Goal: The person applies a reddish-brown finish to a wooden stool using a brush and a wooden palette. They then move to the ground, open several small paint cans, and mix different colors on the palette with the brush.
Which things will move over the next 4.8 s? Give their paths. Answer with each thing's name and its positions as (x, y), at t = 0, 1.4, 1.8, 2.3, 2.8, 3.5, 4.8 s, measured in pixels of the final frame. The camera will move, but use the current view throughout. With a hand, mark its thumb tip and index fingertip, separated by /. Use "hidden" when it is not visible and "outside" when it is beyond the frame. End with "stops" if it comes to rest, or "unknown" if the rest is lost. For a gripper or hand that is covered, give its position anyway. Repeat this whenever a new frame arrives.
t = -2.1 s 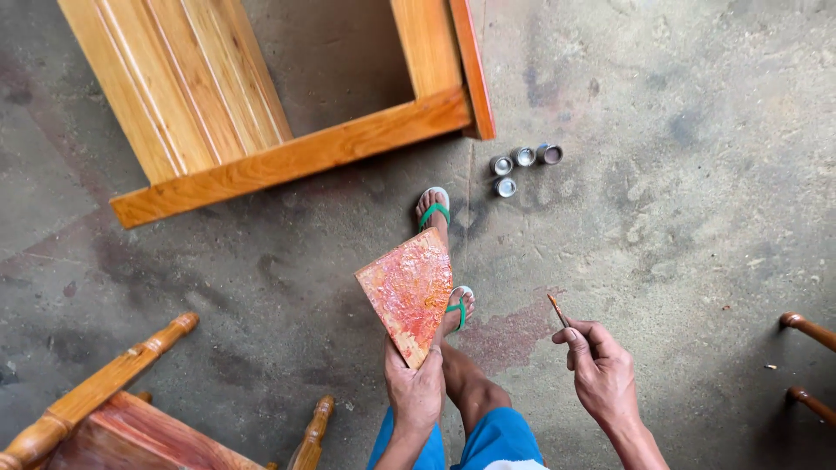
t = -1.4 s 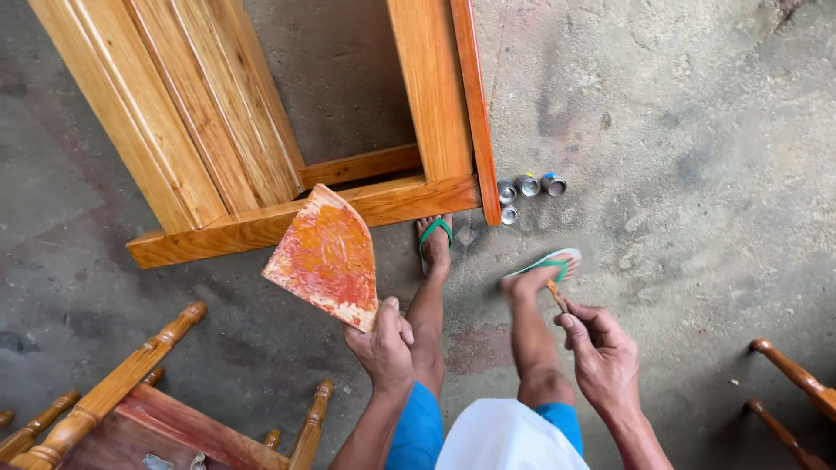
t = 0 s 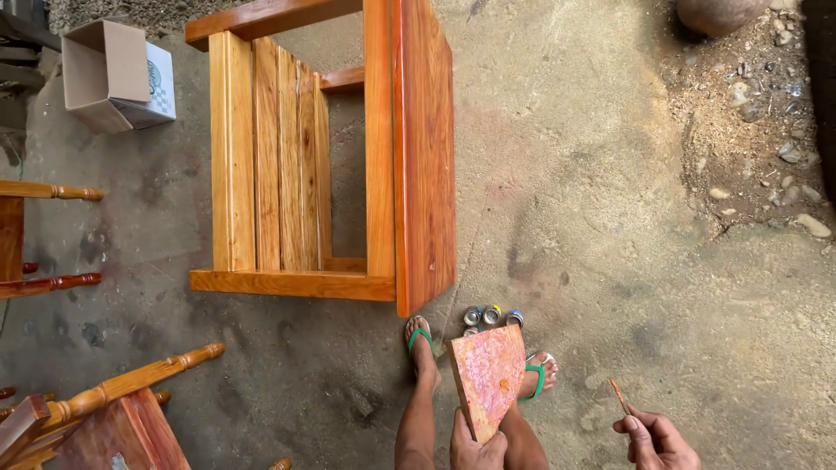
orange-stained wooden palette: hidden (375, 430) (326, 424) (391, 369) (416, 349) (424, 349) (424, 349)
yellow-handled putty knife: (630, 415) (492, 451) (488, 463) (518, 419) (494, 384) (492, 374) (501, 374)
right hand: (632, 416)/(629, 408) (491, 447)/(491, 446) (488, 462)/(487, 467) (518, 419)/(520, 422) (492, 382)/(493, 380) (489, 376)/(492, 371) (487, 363)/(488, 352)

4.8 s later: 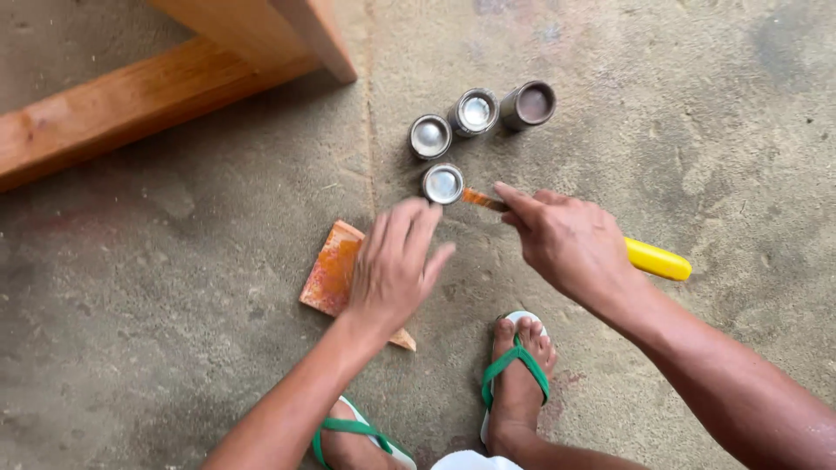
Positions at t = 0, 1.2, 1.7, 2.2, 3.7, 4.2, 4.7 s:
yellow-handled putty knife: (562, 227) (551, 223) (540, 220) (551, 256) hidden hidden (506, 216)
round metal lid of blue can: (443, 184) (443, 184) (400, 145) (375, 174) (442, 171) (445, 177) (458, 187)
left hand: (449, 255)/(432, 220) (448, 200)/(443, 188) (399, 160)/(404, 160) (388, 198)/(380, 188) (450, 186)/(439, 143) (444, 200)/(445, 152) (459, 210)/(458, 160)
right hand: (511, 217)/(504, 191) (505, 211)/(508, 207) (500, 214)/(509, 210) (539, 228)/(533, 222) unknown

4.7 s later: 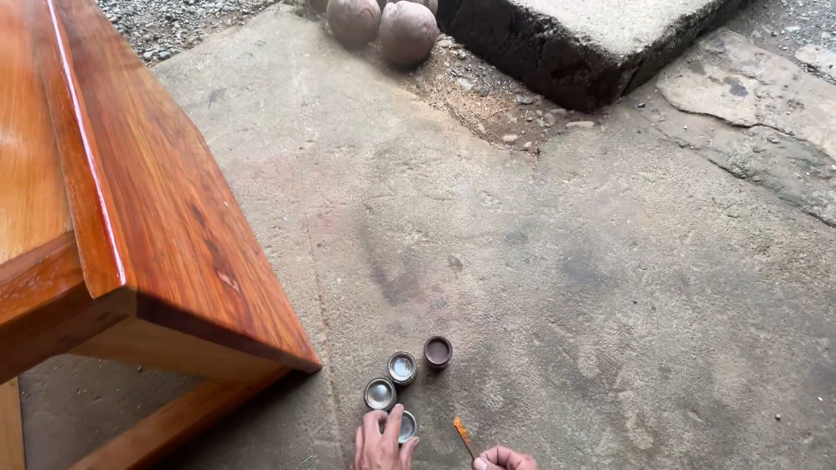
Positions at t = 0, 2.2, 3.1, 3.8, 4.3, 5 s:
yellow-handled putty knife: (468, 441) (447, 464) outside outside outside (536, 394)
blue can with white lettering: (404, 426) (404, 426) (404, 426) (404, 426) (404, 426) (514, 398)
grey and blue barcode can: (380, 394) hidden outside (502, 465) stops
round metal lid of blue can: (405, 426) (477, 427) (477, 427) (477, 427) (477, 427) (519, 396)
round metal lid of grey can: (380, 394) hidden outside outside outside outside
left hand: (413, 447)/(400, 404) (430, 450)/(419, 419) outside outside/(440, 462) outside (496, 463)/(470, 426)
right hand: (478, 457)/(480, 462) (438, 456)/(452, 427) outside/(473, 468) outside/(510, 469) outside/(510, 459) (506, 416)/(523, 368)

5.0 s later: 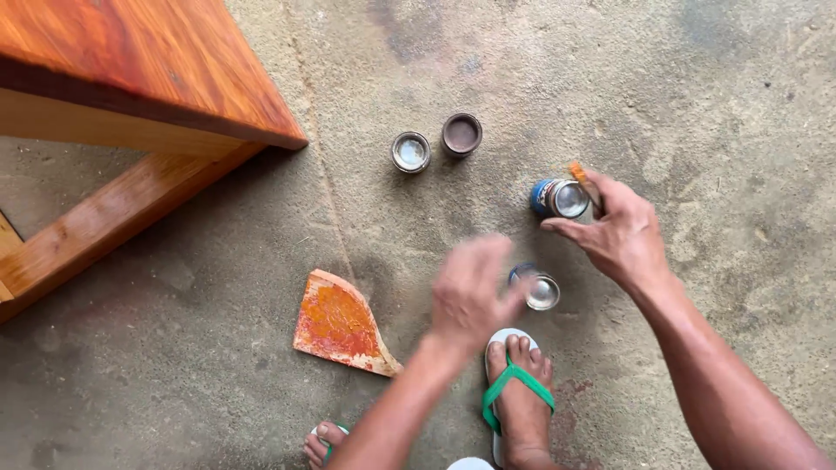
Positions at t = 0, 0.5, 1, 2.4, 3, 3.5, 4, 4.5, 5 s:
yellow-handled putty knife: (594, 198) (491, 254) (477, 309) (514, 290) (514, 284) (513, 281) (516, 288) (418, 315) (406, 325)
yellow-labelled can: (410, 153) (453, 257) (447, 309) (412, 259) stops
round whitish metal lid: (410, 151) (433, 255) (434, 312) (410, 260) (410, 261) (408, 259) (394, 253) (269, 258) (269, 258)
left hand: (522, 270)/(499, 230) (446, 277)/(436, 230) (454, 304)/(425, 295) (425, 279)/(400, 237) (423, 281)/(400, 242) (423, 280)/(409, 260) (384, 259)/(385, 258) (253, 288)/(248, 278) (367, 361)/(278, 331)
right hand: (546, 220)/(585, 162) (442, 300)/(473, 224) (434, 336)/(441, 293) (458, 275)/(455, 264) (458, 269)/(454, 264) (456, 266)/(456, 262) (464, 274)/(456, 267) (413, 320)/(398, 298) (399, 331)/(358, 309)

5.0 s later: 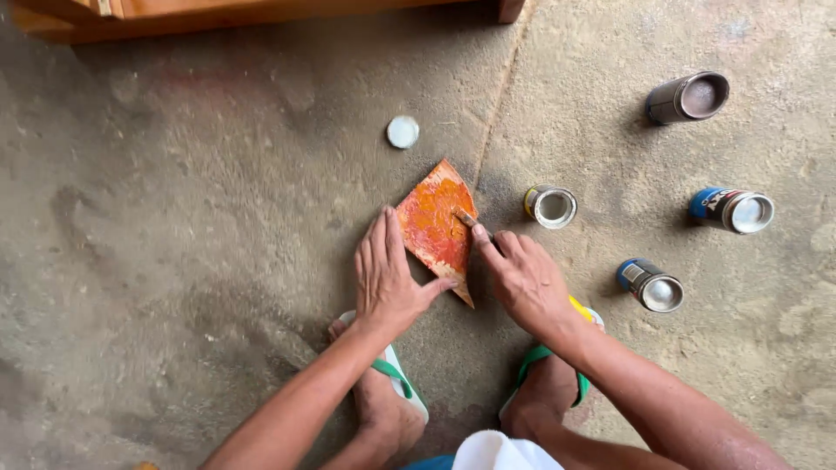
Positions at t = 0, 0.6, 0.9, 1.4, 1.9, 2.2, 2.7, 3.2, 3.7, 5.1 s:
yellow-handled putty knife: (520, 264) (518, 258) (536, 301) (743, 303) (581, 315) (565, 303) (545, 331) (524, 312) (491, 310) (525, 301)
yellow-labelled can: (550, 206) (550, 206) (550, 206) (539, 226) (419, 311) (418, 302) (421, 296) (402, 284) (399, 263) (429, 251)
left hand: (454, 278)/(389, 204) (457, 278)/(392, 202) (463, 278)/(406, 201) (539, 253)/(552, 183) (428, 338)/(422, 274) (432, 326)/(424, 270) (429, 314)/(418, 263) (395, 291)/(412, 273) (404, 277)/(389, 251) (445, 272)/(410, 220)
right hand: (505, 266)/(481, 225) (503, 247)/(493, 232) (542, 295)/(525, 280) (684, 297)/(685, 268) (517, 354)/(494, 295) (476, 340)/(477, 290) (472, 337)/(484, 285) (472, 317)/(466, 301) (456, 303)/(451, 298) (502, 298)/(494, 281)

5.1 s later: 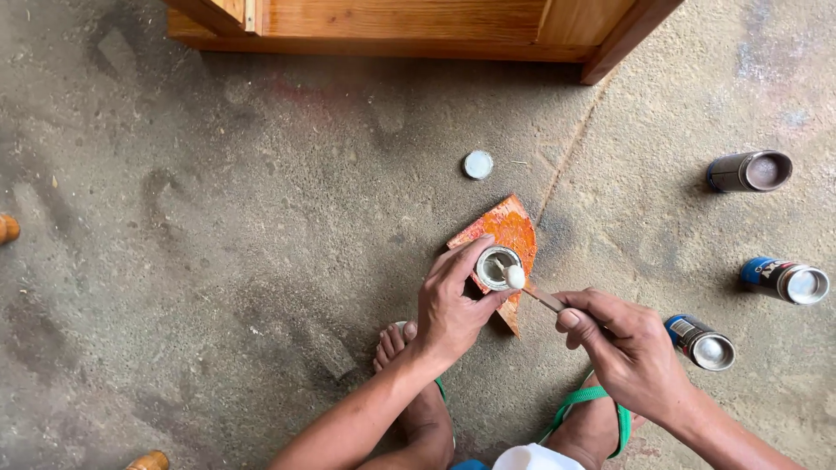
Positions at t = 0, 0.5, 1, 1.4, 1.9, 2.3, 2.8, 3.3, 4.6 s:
yellow-handled putty knife: (588, 326) (600, 325) (609, 330) (577, 306) (550, 309) (552, 306) (555, 331) (547, 314) (796, 376)
yellow-labelled can: (496, 269) (501, 261) (481, 253) (407, 233) (428, 225) (442, 220) (442, 220) (442, 220) hidden
round whitish metal lid: (478, 164) (478, 164) (478, 164) (478, 164) (478, 164) (478, 164) (480, 170) (431, 207) hidden
left hand: (509, 291)/(487, 237) (512, 286)/(490, 233) (499, 274)/(472, 229) (430, 247)/(396, 217) (441, 243)/(413, 210) (457, 211)/(436, 160) (481, 193)/(491, 153) (445, 221)/(429, 192) (634, 247)/(650, 241)
right hand: (566, 320)/(556, 305) (578, 324)/(571, 308) (576, 323)/(571, 307) (542, 296)/(542, 281) (535, 293)/(537, 307) (536, 295)/(548, 302) (532, 297)/(538, 325) (532, 301)/(541, 318) (823, 328)/(769, 332)

